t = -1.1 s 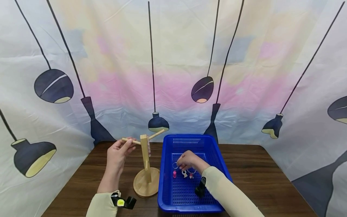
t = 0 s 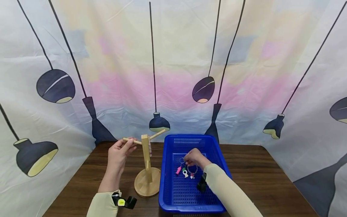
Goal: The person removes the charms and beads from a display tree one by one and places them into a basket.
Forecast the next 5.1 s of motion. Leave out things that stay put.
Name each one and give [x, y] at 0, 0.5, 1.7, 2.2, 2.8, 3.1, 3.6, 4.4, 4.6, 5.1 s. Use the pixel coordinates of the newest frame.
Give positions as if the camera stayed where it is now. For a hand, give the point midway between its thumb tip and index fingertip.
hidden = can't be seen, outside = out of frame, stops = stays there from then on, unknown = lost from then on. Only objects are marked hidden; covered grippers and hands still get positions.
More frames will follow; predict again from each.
right hand: [180, 162] [182, 162] [184, 162] [185, 162] [185, 164] [183, 164] [183, 162] [179, 153] [176, 145] [166, 132]

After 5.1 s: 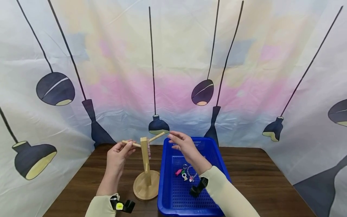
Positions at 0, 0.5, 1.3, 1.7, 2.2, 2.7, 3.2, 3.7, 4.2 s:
left hand: [128, 141] [128, 141] [129, 140] [130, 138] [135, 135] [141, 134] [143, 134] [140, 135] [127, 150]
right hand: [165, 135] [159, 131] [159, 134] [159, 137] [157, 145] [150, 151] [146, 153] stops

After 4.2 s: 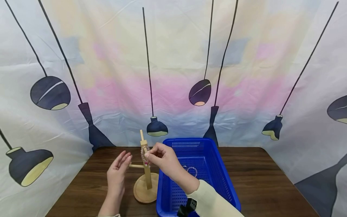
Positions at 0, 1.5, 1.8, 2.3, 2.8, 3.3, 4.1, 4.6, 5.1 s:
left hand: [124, 153] [132, 164] stops
right hand: [142, 157] [141, 155] [141, 155] [145, 147] [146, 146] [143, 149] [143, 149] [143, 151] [144, 152]

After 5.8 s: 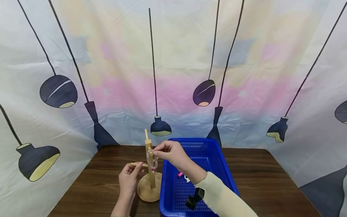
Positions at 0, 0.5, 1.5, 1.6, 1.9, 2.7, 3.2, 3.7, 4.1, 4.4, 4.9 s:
pale pink bead bracelet: [152, 160] [153, 161] [157, 165] [159, 165] [165, 164] [176, 166] [176, 171] [175, 175] stops
right hand: [149, 153] [150, 154] [153, 158] [156, 158] [161, 157] [172, 160] [172, 165] [171, 169] stops

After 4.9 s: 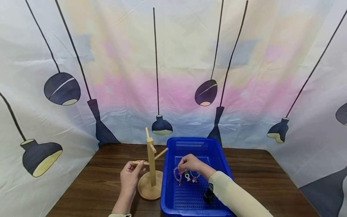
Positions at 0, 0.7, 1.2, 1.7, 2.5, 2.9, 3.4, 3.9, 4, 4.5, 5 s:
right hand: [174, 169] [176, 167] [178, 166] [179, 165] [179, 166] [180, 167] [180, 167] [180, 168] [180, 167] [177, 159] unknown

